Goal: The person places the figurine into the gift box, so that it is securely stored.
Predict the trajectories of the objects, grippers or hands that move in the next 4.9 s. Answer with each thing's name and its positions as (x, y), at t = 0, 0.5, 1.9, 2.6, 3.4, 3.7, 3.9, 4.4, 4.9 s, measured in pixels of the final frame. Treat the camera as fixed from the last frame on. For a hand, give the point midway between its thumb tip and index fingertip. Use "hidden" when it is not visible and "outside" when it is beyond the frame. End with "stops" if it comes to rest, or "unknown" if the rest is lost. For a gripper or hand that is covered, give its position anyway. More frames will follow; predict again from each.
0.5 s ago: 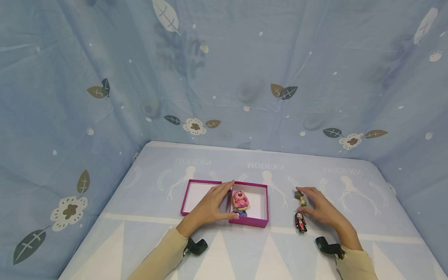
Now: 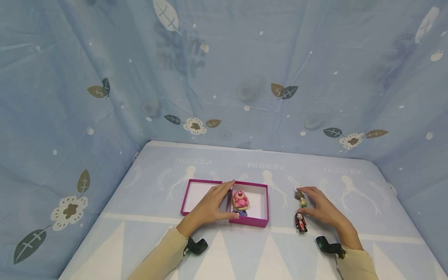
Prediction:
small brown-haired figurine in yellow and green: (302, 199) (303, 198) (272, 192) (257, 195) (256, 198) stops
right hand: (295, 201) (297, 199) (267, 194) (251, 198) (249, 200) stops

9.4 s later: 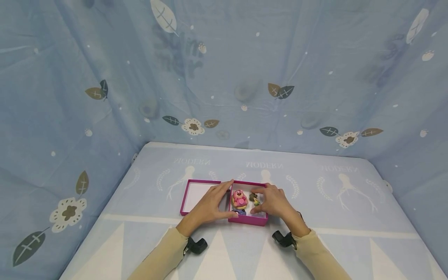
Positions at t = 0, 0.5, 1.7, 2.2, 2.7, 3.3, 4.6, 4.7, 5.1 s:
black-haired figurine in dark robe: hidden hidden (299, 220) (299, 220) (299, 220) (299, 221) (286, 205) (283, 202) (271, 197)
right hand: (248, 203) (248, 202) (295, 210) (294, 218) (296, 223) (295, 223) (282, 207) (280, 205) (268, 198)

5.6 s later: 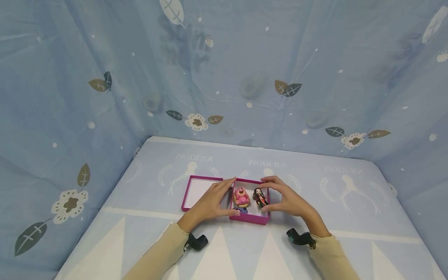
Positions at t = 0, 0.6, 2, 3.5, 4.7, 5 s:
black-haired figurine in dark robe: (260, 198) (257, 199) (255, 205) (256, 209) stops
right hand: (258, 200) (253, 201) (251, 206) stops

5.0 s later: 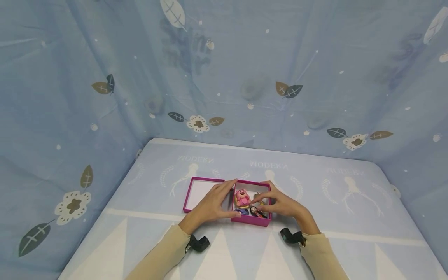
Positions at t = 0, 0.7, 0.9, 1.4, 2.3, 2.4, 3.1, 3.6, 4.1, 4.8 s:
magenta gift box lid with white inside: (204, 195) (204, 195) (204, 195) (204, 195) (204, 195) (204, 195) (204, 195) (203, 197) (203, 193) (223, 182)
left hand: (237, 197) (237, 197) (236, 197) (237, 197) (214, 188) (211, 189) (194, 194) (193, 195) (193, 190) (212, 179)
right hand: (254, 207) (254, 204) (254, 203) (254, 197) (234, 200) (231, 201) (214, 202) (214, 201) (217, 198) (240, 189)

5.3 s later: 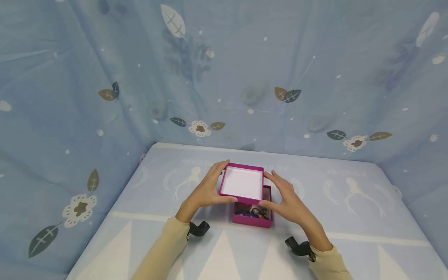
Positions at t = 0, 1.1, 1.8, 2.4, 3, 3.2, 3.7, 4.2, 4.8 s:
magenta gift box lid with white inside: (242, 184) (254, 188) (257, 182) (258, 180) (258, 180) (257, 177) (260, 170) (260, 174) (259, 177)
left hand: (231, 180) (241, 188) (242, 185) (242, 181) stops
right hand: (260, 189) (272, 192) (274, 189) (274, 184) (274, 183) (275, 183) (278, 181) (279, 186) (274, 184)

